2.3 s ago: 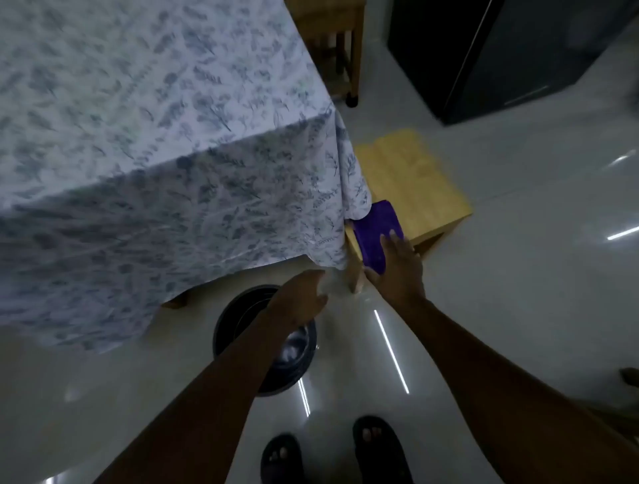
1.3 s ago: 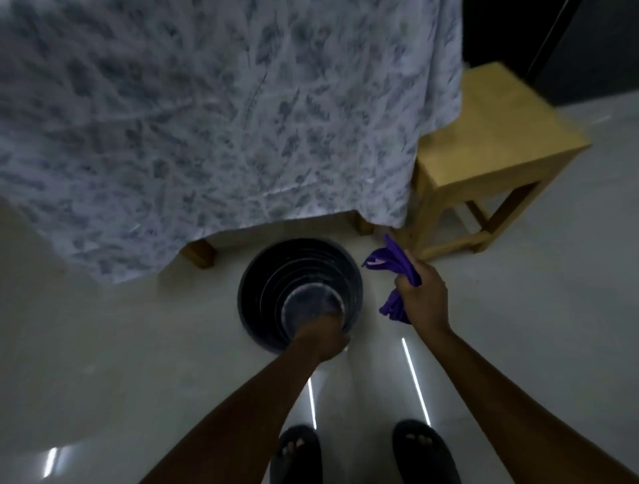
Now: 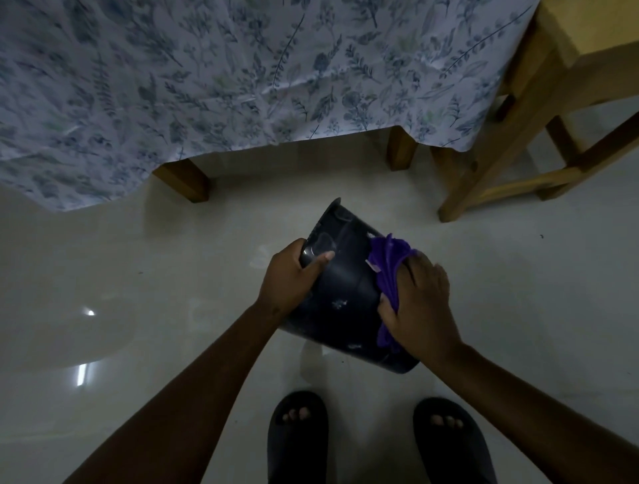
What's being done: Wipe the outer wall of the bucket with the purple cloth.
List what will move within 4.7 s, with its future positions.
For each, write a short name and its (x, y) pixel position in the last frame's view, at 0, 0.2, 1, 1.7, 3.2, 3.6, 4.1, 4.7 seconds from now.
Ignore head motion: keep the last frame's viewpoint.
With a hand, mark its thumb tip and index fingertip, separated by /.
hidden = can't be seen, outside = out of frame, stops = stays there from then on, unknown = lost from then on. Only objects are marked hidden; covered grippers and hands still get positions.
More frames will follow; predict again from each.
purple cloth: (390, 279) (392, 262) (379, 285) (386, 271) (374, 261) (374, 270) (386, 284) (392, 268)
left hand: (327, 250)/(317, 256) (327, 258)/(317, 258) (317, 263)/(308, 264) (319, 258)/(309, 265) (325, 237)/(320, 249) (329, 231)/(326, 247) (336, 223)/(333, 232) (328, 229)/(323, 248)
right hand: (385, 296)/(392, 267) (398, 250)/(396, 245) (361, 280)/(365, 249) (382, 239)/(376, 240) (366, 251)/(373, 219) (367, 266)/(369, 231) (364, 296)/(362, 260) (385, 243)/(391, 222)

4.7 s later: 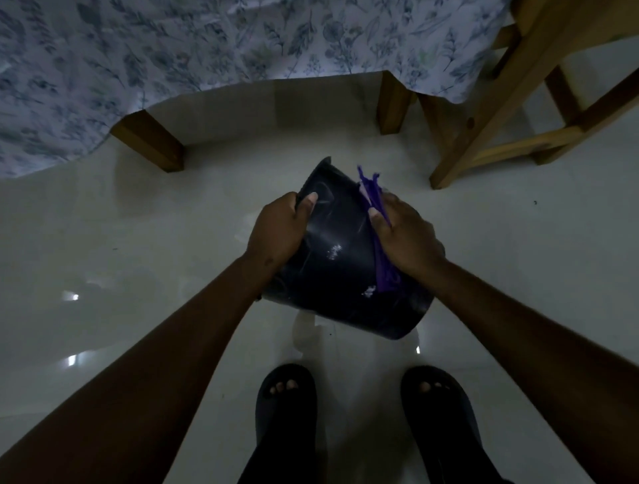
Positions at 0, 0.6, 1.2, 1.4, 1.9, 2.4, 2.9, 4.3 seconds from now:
black plastic bucket: (346, 254) (338, 267) (334, 267) (334, 269) (334, 271) (348, 251) (347, 254) (342, 261)
purple cloth: (381, 234) (379, 259) (364, 269) (355, 243) (362, 235) (383, 226) (382, 230) (372, 235)
left hand: (311, 193)/(306, 215) (308, 185)/(305, 208) (306, 188)/(304, 213) (305, 190)/(303, 218) (303, 195)/(299, 220) (304, 224)/(302, 225) (314, 201)/(306, 213) (308, 205)/(302, 215)
right hand: (374, 208)/(381, 186) (358, 260)/(363, 227) (337, 277)/(337, 241) (350, 220)/(357, 195) (355, 209)/(356, 197) (377, 195)/(378, 184) (378, 204)/(384, 187) (367, 210)/(374, 195)

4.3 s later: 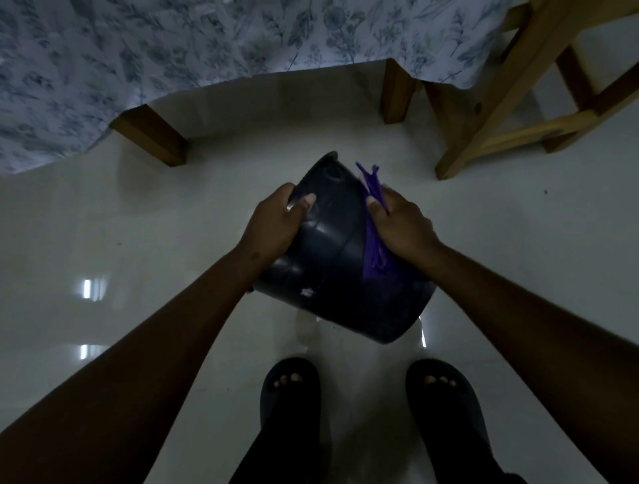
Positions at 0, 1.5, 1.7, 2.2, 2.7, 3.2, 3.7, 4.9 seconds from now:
black plastic bucket: (344, 251) (340, 247) (341, 251) (344, 251) (349, 242) (355, 241) (355, 242) (340, 250)
purple cloth: (375, 226) (362, 214) (356, 220) (364, 222) (359, 261) (373, 212) (367, 211) (369, 223)
left hand: (309, 194)/(303, 205) (308, 183)/(312, 191) (293, 218)/(290, 225) (317, 183)/(310, 196) (319, 178)/(309, 192) (308, 198)/(304, 213) (320, 176)/(314, 196) (313, 196)/(304, 201)
right hand: (370, 200)/(377, 185) (359, 181)/(367, 171) (354, 196)/(365, 175) (357, 215)/(370, 188) (334, 284)/(333, 243) (370, 195)/(378, 169) (360, 202)/(371, 171) (365, 203)/(371, 176)

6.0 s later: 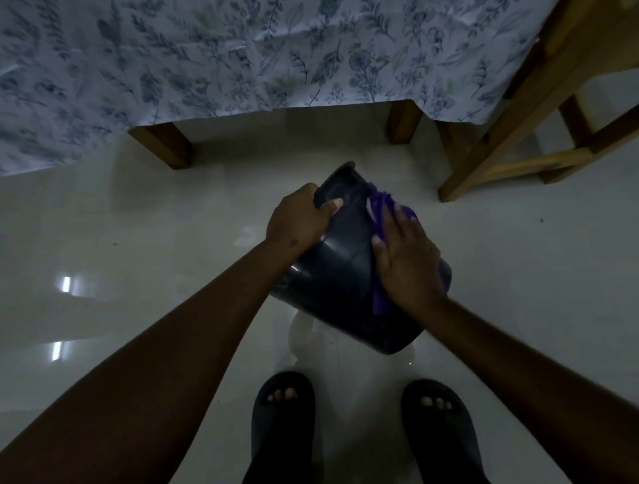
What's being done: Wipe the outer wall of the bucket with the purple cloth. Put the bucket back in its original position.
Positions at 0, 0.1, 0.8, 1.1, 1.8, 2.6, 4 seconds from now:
black plastic bucket: (355, 263) (361, 260) (368, 237) (365, 241) (363, 249) (357, 247) (320, 207)
purple cloth: (386, 247) (390, 269) (391, 247) (390, 229) (378, 263) (385, 225) (626, 60)
left hand: (339, 196)/(324, 202) (344, 192)/(328, 199) (332, 191)/(328, 199) (330, 190)/(324, 200) (328, 197)/(326, 205) (326, 207)/(317, 213) (424, 216)/(393, 212)
right hand: (371, 248)/(384, 215) (359, 282)/(369, 240) (369, 244)/(375, 209) (374, 225)/(385, 191) (346, 275)/(358, 231) (390, 222)/(390, 186) outside

